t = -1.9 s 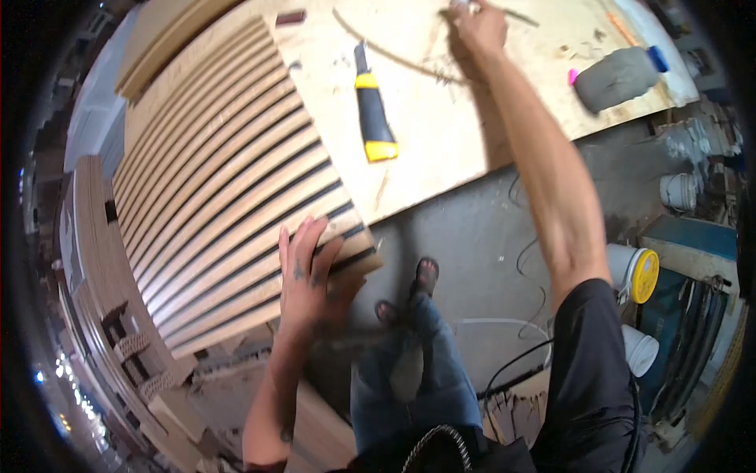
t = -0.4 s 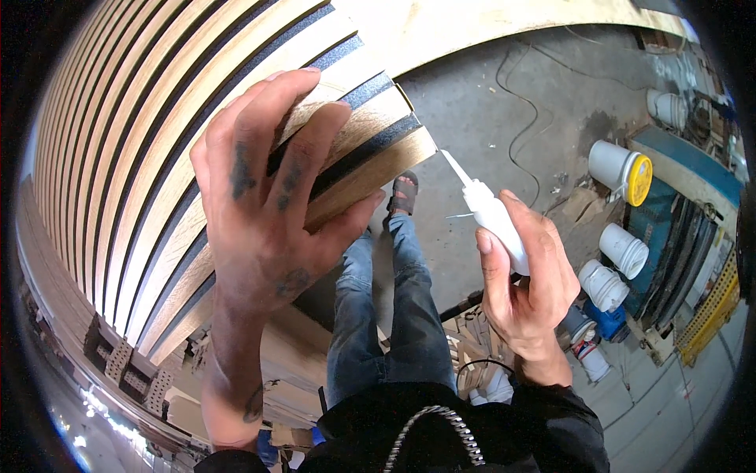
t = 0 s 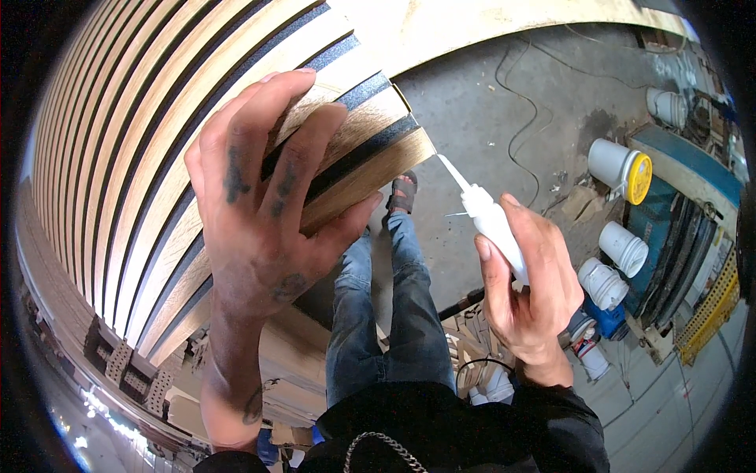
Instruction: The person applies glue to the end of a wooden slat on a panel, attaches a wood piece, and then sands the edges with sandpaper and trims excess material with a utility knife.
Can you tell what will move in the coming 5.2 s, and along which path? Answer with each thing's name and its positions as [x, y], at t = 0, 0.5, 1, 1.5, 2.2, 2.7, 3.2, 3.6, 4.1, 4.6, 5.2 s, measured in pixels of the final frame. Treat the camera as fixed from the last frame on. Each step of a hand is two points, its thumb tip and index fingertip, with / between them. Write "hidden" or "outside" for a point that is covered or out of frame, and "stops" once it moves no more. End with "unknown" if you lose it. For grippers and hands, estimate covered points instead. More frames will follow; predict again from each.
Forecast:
white glue bottle: [493, 225] [481, 244] [487, 245] [612, 100] outside outside outside outside hidden hidden hidden
small orange wood piece: hidden hidden hidden hidden hidden hidden outside [577, 29] [431, 173] [442, 158] [432, 157]
left hand: [346, 192]/[342, 108] [356, 195]/[340, 109] [354, 195]/[340, 109] [339, 194]/[334, 120] [341, 201]/[319, 133] [331, 201]/[315, 141] [326, 210]/[320, 141] [342, 211]/[330, 137] [352, 200]/[330, 125] [363, 202]/[332, 120] [359, 203]/[333, 118]
right hand: [479, 238]/[510, 204] [451, 257]/[495, 239] [458, 253]/[500, 241] [599, 138]/[586, 82] outside unknown

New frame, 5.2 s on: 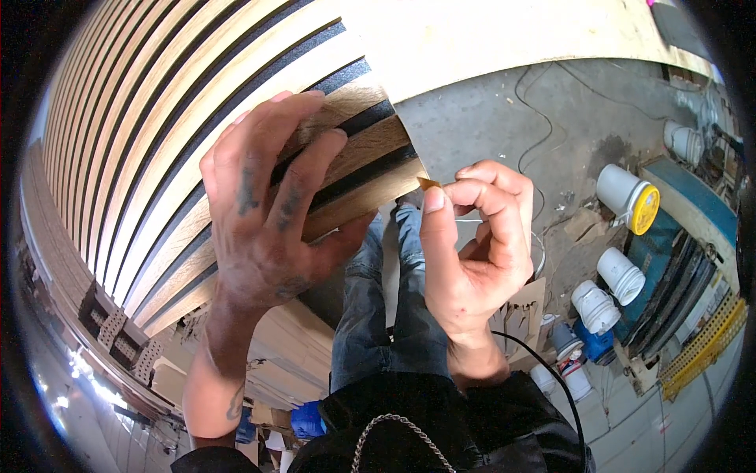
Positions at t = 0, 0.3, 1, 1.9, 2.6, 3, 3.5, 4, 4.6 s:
small orange wood piece: [429, 183] [465, 174] [446, 181] stops
right hand: [432, 196]/[451, 190] [468, 187]/[482, 170] [452, 189]/[465, 173] [455, 186]/[467, 174] [453, 187]/[464, 172] [450, 188]/[461, 172] [450, 184]/[460, 168] [447, 192]/[459, 177] [447, 189]/[458, 177]

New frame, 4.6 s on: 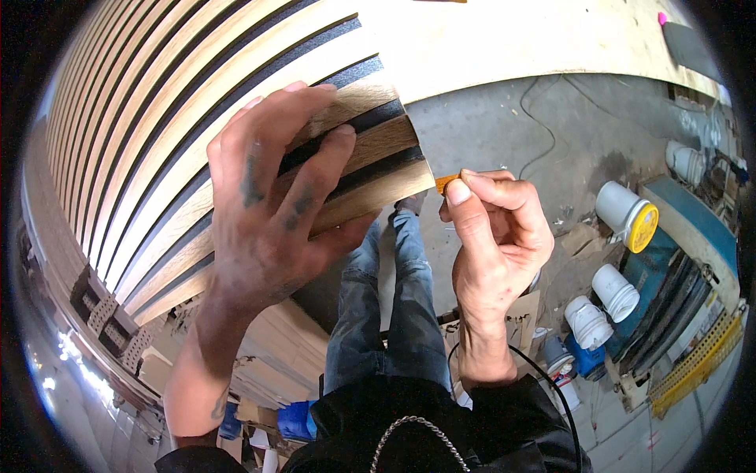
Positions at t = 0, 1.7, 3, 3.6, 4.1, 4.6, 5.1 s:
small orange wood piece: [446, 183] hidden [450, 183] [555, 120] outside stops
left hand: [349, 209]/[352, 134] [356, 211]/[358, 131] [355, 211]/[354, 134] [362, 209]/[354, 136] [349, 206]/[349, 143] [361, 205]/[353, 144] [371, 200]/[354, 142]

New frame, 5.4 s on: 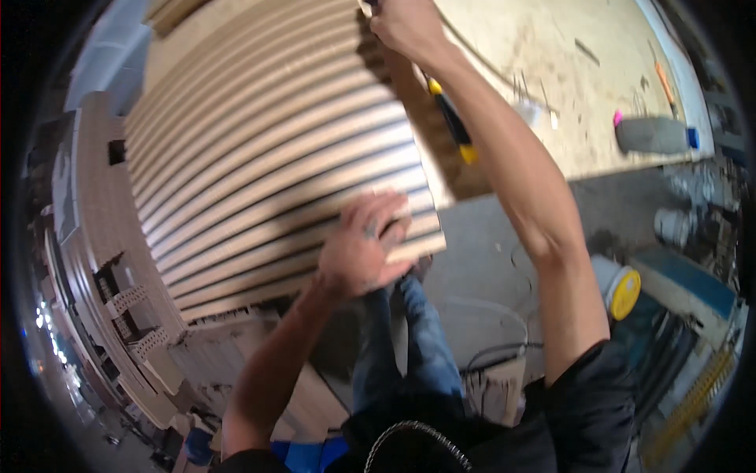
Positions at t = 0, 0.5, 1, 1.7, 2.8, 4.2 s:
folded reddish sandpaper: [371, 7] [447, 238] [459, 246] [477, 249] [455, 245] [456, 233]
right hand: [374, 24]/[379, 16] [457, 265]/[459, 243] [466, 268]/[464, 247] [481, 261]/[487, 244] [458, 249]/[462, 259] [459, 247]/[463, 246]

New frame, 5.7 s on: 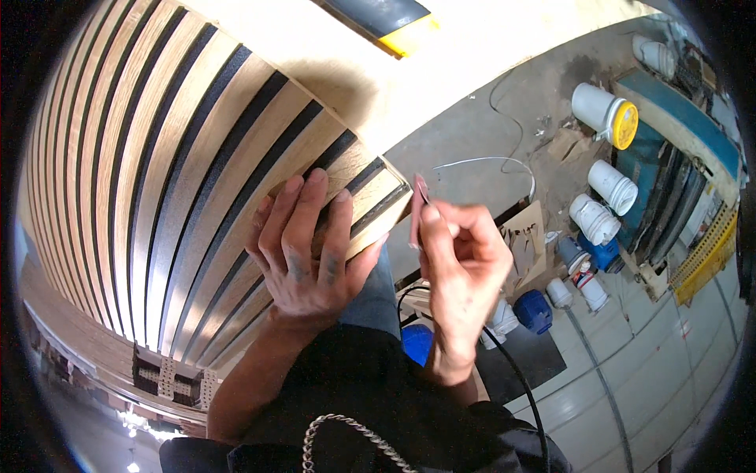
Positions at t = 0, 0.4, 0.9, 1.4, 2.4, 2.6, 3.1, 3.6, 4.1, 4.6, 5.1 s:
folded reddish sandpaper: [418, 210] [430, 232] [421, 191] [403, 223] [413, 217] [403, 190] [394, 193] [409, 192] [389, 158] [379, 213] [403, 167]
left hand: [369, 228]/[344, 193] [373, 229]/[345, 195] [378, 232]/[348, 194] [360, 227]/[323, 188] [361, 225]/[332, 187] [362, 224]/[333, 186] [352, 219]/[329, 184] [319, 207]/[273, 187] [321, 214]/[276, 186] [323, 220]/[281, 192] [327, 222]/[281, 192]
right hand: [429, 212]/[427, 209] [446, 223]/[443, 225] [447, 204]/[441, 204] [418, 219]/[407, 210] [422, 215]/[422, 194] [409, 200]/[414, 174] [408, 198]/[400, 178] [416, 204]/[403, 183] [392, 186]/[396, 167] [390, 223]/[387, 207] [403, 194]/[395, 183]

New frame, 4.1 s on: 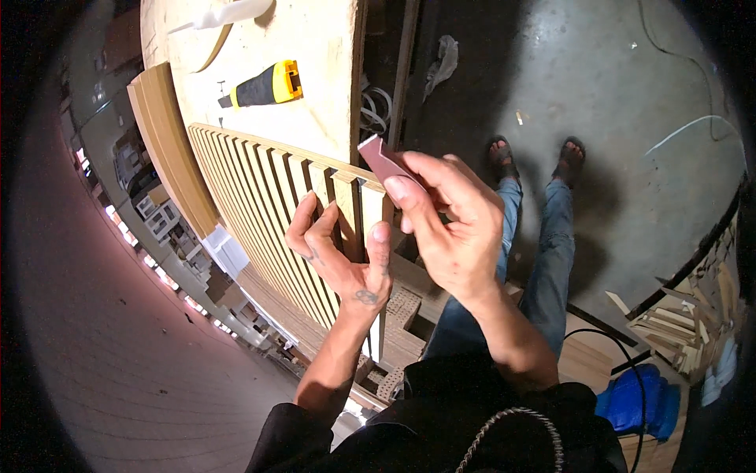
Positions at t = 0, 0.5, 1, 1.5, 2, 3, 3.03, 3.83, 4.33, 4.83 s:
folded reddish sandpaper: [383, 162] [405, 216] [410, 163] [397, 215] [399, 206] [402, 196] [392, 211] [602, 215] [515, 190] [417, 171]
left hand: [384, 224]/[333, 208] [382, 229]/[334, 211] [381, 230]/[333, 211] [380, 234]/[329, 211] [354, 233]/[331, 213] [360, 230]/[328, 209] [361, 231]/[329, 210] [389, 199]/[363, 197] [390, 261]/[370, 243] [425, 218]/[364, 188]
right hand: [401, 187]/[407, 166] [423, 225]/[420, 208] [415, 190]/[414, 182] [415, 224]/[407, 224] [406, 217]/[409, 226] [402, 223]/[407, 235] [388, 241]/[394, 248] [612, 225]/[604, 231] [512, 206]/[510, 172] [413, 169]/[404, 145]

